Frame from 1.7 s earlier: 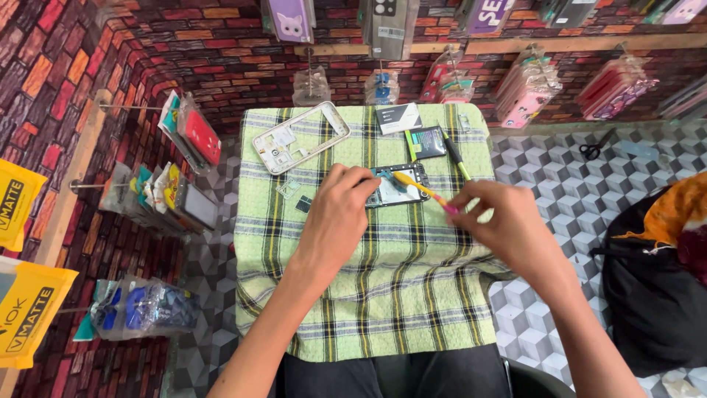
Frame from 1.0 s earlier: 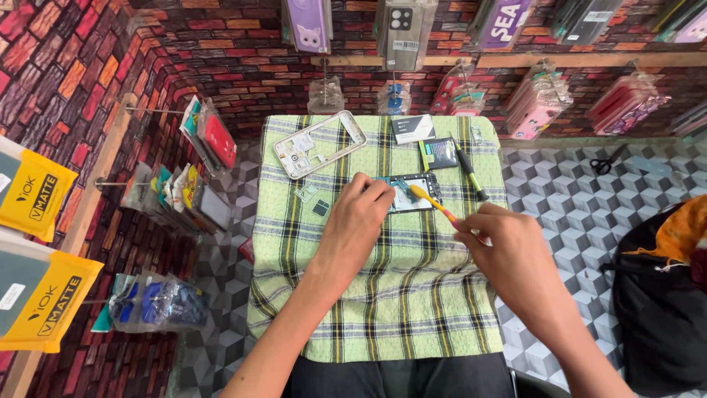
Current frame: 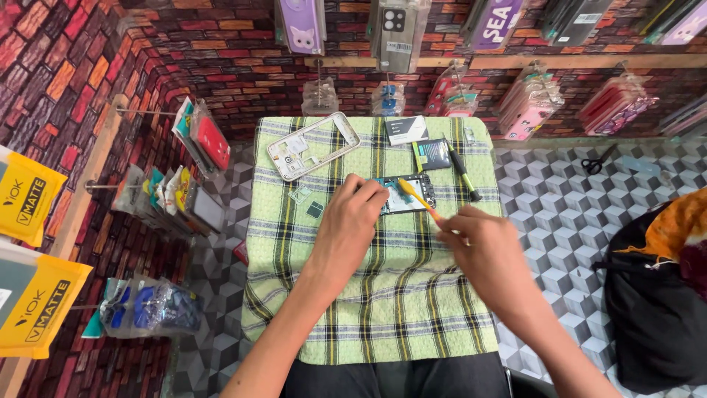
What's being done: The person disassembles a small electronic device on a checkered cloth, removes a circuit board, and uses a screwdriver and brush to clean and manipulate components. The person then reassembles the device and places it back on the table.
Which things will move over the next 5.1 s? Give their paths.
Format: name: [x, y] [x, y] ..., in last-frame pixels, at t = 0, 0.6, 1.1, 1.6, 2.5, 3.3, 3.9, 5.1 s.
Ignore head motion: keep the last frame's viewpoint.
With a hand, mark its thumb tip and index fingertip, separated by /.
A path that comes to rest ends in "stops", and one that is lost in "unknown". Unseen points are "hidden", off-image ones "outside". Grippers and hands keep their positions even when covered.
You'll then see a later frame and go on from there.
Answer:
yellow and pink toothbrush: [435, 216] [488, 190] [448, 211] [435, 212] [422, 216] [416, 226] [433, 205] [504, 169]
teal circuit board: [388, 186] [380, 191] [374, 195] [374, 197] [371, 199] [372, 193] [371, 192] [379, 195]
left hand: [367, 209]/[384, 193] [394, 200]/[421, 186] [384, 181]/[378, 170] [384, 181]/[375, 178] [343, 209]/[364, 192] [340, 223]/[365, 217] [338, 233]/[376, 194] [375, 212]/[380, 188]
right hand: [441, 234]/[440, 223] [498, 212]/[498, 196] [463, 221]/[460, 209] [453, 224]/[448, 214] [437, 228]/[432, 218] [437, 241]/[425, 235] [443, 218]/[435, 208] [497, 187]/[505, 186]

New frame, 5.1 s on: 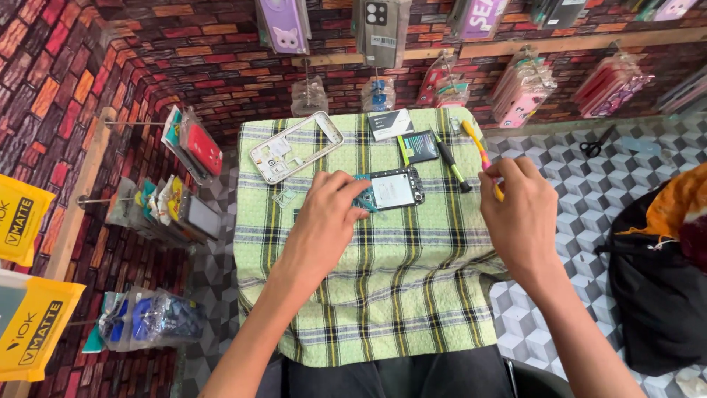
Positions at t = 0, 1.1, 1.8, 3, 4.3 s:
yellow and pink toothbrush: [485, 160] [465, 175] stops
left hand: [362, 211]/[365, 187] [392, 178]/[396, 170] [386, 216]/[373, 171] [385, 216]/[369, 179] [383, 216]/[368, 182]
right hand: [483, 178]/[491, 176] [405, 218]/[403, 185] [416, 203]/[408, 171] [420, 201]/[410, 167] [430, 197]/[411, 186]

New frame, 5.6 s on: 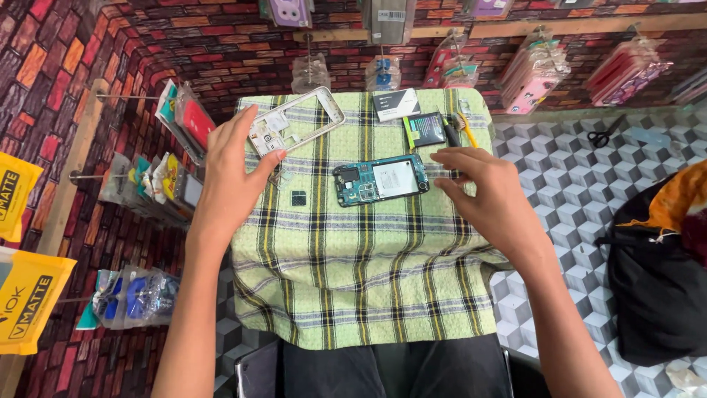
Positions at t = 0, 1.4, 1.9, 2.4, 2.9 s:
opened black phone body: [382, 180] [377, 196] [375, 198] [387, 193] [389, 196]
white phone frame: [294, 124] [308, 130] [317, 136] [343, 149] [350, 151]
left hand: [283, 151]/[254, 107] [285, 160]/[271, 111] [285, 163]/[284, 118] [315, 176]/[308, 126] [309, 172]/[305, 141]
right hand: [437, 180]/[435, 155] [399, 222]/[399, 168] [408, 198]/[405, 171] [412, 227]/[412, 173] [430, 193]/[424, 176]

